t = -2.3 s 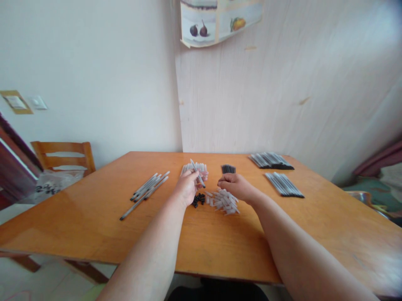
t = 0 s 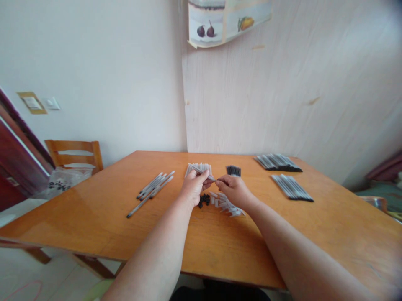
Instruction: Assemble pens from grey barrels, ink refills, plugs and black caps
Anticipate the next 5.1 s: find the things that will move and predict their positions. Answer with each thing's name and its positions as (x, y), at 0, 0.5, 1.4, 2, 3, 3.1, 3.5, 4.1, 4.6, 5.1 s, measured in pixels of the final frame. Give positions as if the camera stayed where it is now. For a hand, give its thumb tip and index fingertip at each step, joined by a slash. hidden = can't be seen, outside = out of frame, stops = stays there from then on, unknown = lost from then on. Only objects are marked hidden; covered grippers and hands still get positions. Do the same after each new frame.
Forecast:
grey pen barrel: (202, 173) (202, 171) (202, 172) (202, 172) (195, 172) (195, 173) (188, 171) (189, 170) (193, 172) (192, 171)
small black pen tip plug: (215, 181) (216, 180) (216, 180) (216, 179) (218, 179) (218, 178) (207, 198) (204, 201) hidden hidden
left hand: (210, 170)/(207, 172) (211, 172)/(208, 173) (210, 171)/(208, 173) (210, 171)/(208, 173) (203, 170)/(201, 172) (201, 170)/(200, 171) (196, 167)/(195, 169) (196, 167)/(197, 169) (201, 169)/(201, 171) (199, 169)/(198, 171)
right hand: (216, 182)/(217, 187) (216, 182)/(219, 184) (217, 182)/(218, 184) (218, 180)/(218, 184) (220, 180)/(219, 183) (221, 180)/(219, 183) (211, 197)/(209, 197) (208, 204)/(205, 200) (220, 180)/(220, 182) (223, 181)/(223, 183)

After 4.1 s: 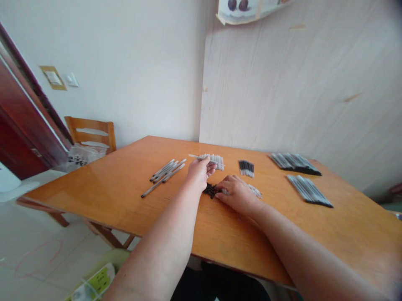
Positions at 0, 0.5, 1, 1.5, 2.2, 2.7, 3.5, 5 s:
black ink refill: hidden hidden (226, 169) (254, 160) (253, 169) stops
left hand: (210, 157)/(210, 159) (214, 159)/(214, 161) (213, 159)/(211, 161) (201, 157)/(202, 159) (205, 158)/(204, 161) (206, 157)/(205, 161) (204, 162)/(200, 160) unknown
right hand: (219, 194)/(216, 191) (234, 173)/(233, 174) (237, 173)/(236, 176) (265, 167)/(263, 169) (258, 172)/(257, 175) (254, 174)/(253, 175) (259, 170)/(256, 174) (259, 170)/(257, 173)

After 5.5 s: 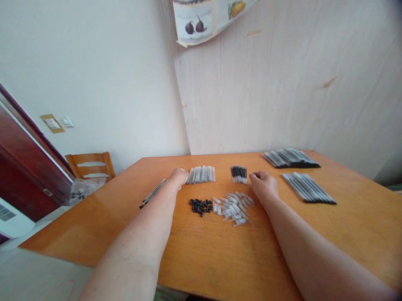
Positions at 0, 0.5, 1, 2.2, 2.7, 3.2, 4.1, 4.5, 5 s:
grey pen barrel: hidden hidden (166, 185) (225, 183) (227, 183) (226, 183) (209, 185) (208, 188) (211, 183)
small black pen tip plug: hidden hidden hidden hidden hidden hidden hidden (209, 201) (217, 196)
translucent pen cap: hidden hidden hidden (234, 177) (237, 175) (235, 175) (246, 197) hidden hidden
left hand: (190, 176)/(189, 178) (172, 182)/(169, 186) (169, 191)/(168, 192) (228, 185)/(229, 186) (234, 182)/(234, 189) (231, 184)/(233, 188) (213, 178)/(214, 180) (211, 182)/(212, 179) (212, 181)/(211, 177)
right hand: (251, 175)/(251, 178) (251, 175)/(251, 177) (251, 175)/(251, 177) (235, 170)/(234, 176) (238, 166)/(240, 175) (243, 162)/(245, 169) (247, 205)/(248, 204) (252, 202)/(256, 204) (236, 195)/(240, 198)

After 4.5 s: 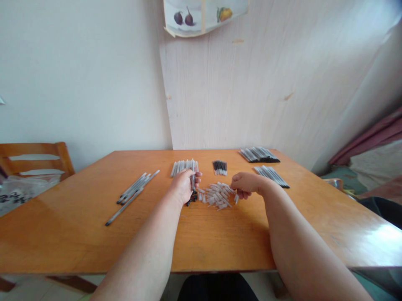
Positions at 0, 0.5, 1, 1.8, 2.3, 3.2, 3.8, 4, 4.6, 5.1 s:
grey pen barrel: (193, 180) (196, 175) (194, 168) (192, 168) (191, 168) (191, 169) (189, 169) (186, 170) (178, 168) (183, 169)
small black pen tip plug: (194, 191) (201, 186) (205, 181) (204, 176) (205, 175) (205, 175) (204, 176) (204, 176) (194, 193) hidden
left hand: (196, 174)/(197, 171) (197, 173)/(196, 170) (199, 169)/(197, 166) (197, 166)/(194, 167) (198, 167)/(194, 168) (198, 167)/(193, 169) (196, 167)/(193, 169) (192, 167)/(190, 168) (185, 165)/(185, 168) (190, 166)/(189, 168)
right hand: (231, 190)/(235, 192) (219, 184)/(222, 187) (205, 183)/(206, 189) (204, 177)/(206, 183) (206, 175)/(206, 182) (205, 175)/(207, 179) (205, 177)/(206, 180) (205, 178)/(206, 180) (196, 195)/(195, 194) (201, 179)/(200, 180)

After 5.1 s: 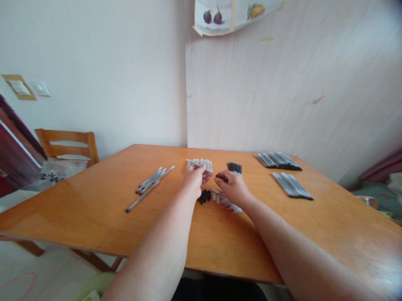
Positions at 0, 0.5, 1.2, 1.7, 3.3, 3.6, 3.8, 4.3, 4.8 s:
grey pen barrel: (199, 166) (192, 165) (186, 164) (189, 166) (191, 164) (189, 164) (188, 164) (184, 165) (184, 165)
grey pen barrel: (140, 198) (140, 198) (140, 198) (140, 198) (140, 198) (140, 198) (140, 198) (140, 198) (147, 189)
black ink refill: hidden (213, 172) (243, 168) (241, 171) (242, 170) (242, 170) (242, 170) hidden hidden
left hand: (207, 164)/(206, 166) (199, 161)/(197, 164) (191, 164)/(191, 166) (192, 166)/(193, 168) (191, 168)/(190, 169) unknown
right hand: (217, 179)/(216, 179) (227, 176)/(225, 178) (250, 174)/(249, 176) (243, 176)/(242, 178) stops

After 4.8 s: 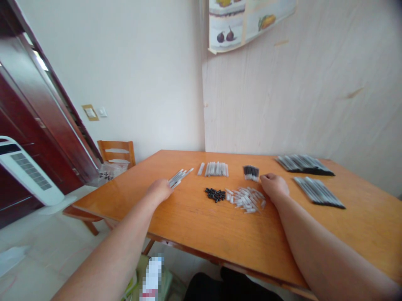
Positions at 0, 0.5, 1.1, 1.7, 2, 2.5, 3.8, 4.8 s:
grey pen barrel: (171, 185) (198, 172) (242, 173) (242, 174) (240, 175) (237, 174) (223, 169) (222, 169)
translucent pen cap: hidden hidden (250, 169) (249, 170) (248, 171) (273, 168) hidden hidden
left hand: (174, 191)/(170, 192) (202, 175)/(200, 178) (243, 176)/(244, 179) (245, 175)/(243, 182) (245, 176)/(245, 180) (240, 176)/(242, 181) (225, 170)/(226, 169) (226, 168)/(223, 168)
right hand: (262, 177)/(262, 182) (262, 171)/(260, 174) (254, 163)/(251, 170) (253, 163)/(253, 169) (253, 163)/(252, 170) (273, 160)/(272, 165) (239, 181)/(243, 189) (233, 181)/(235, 183)

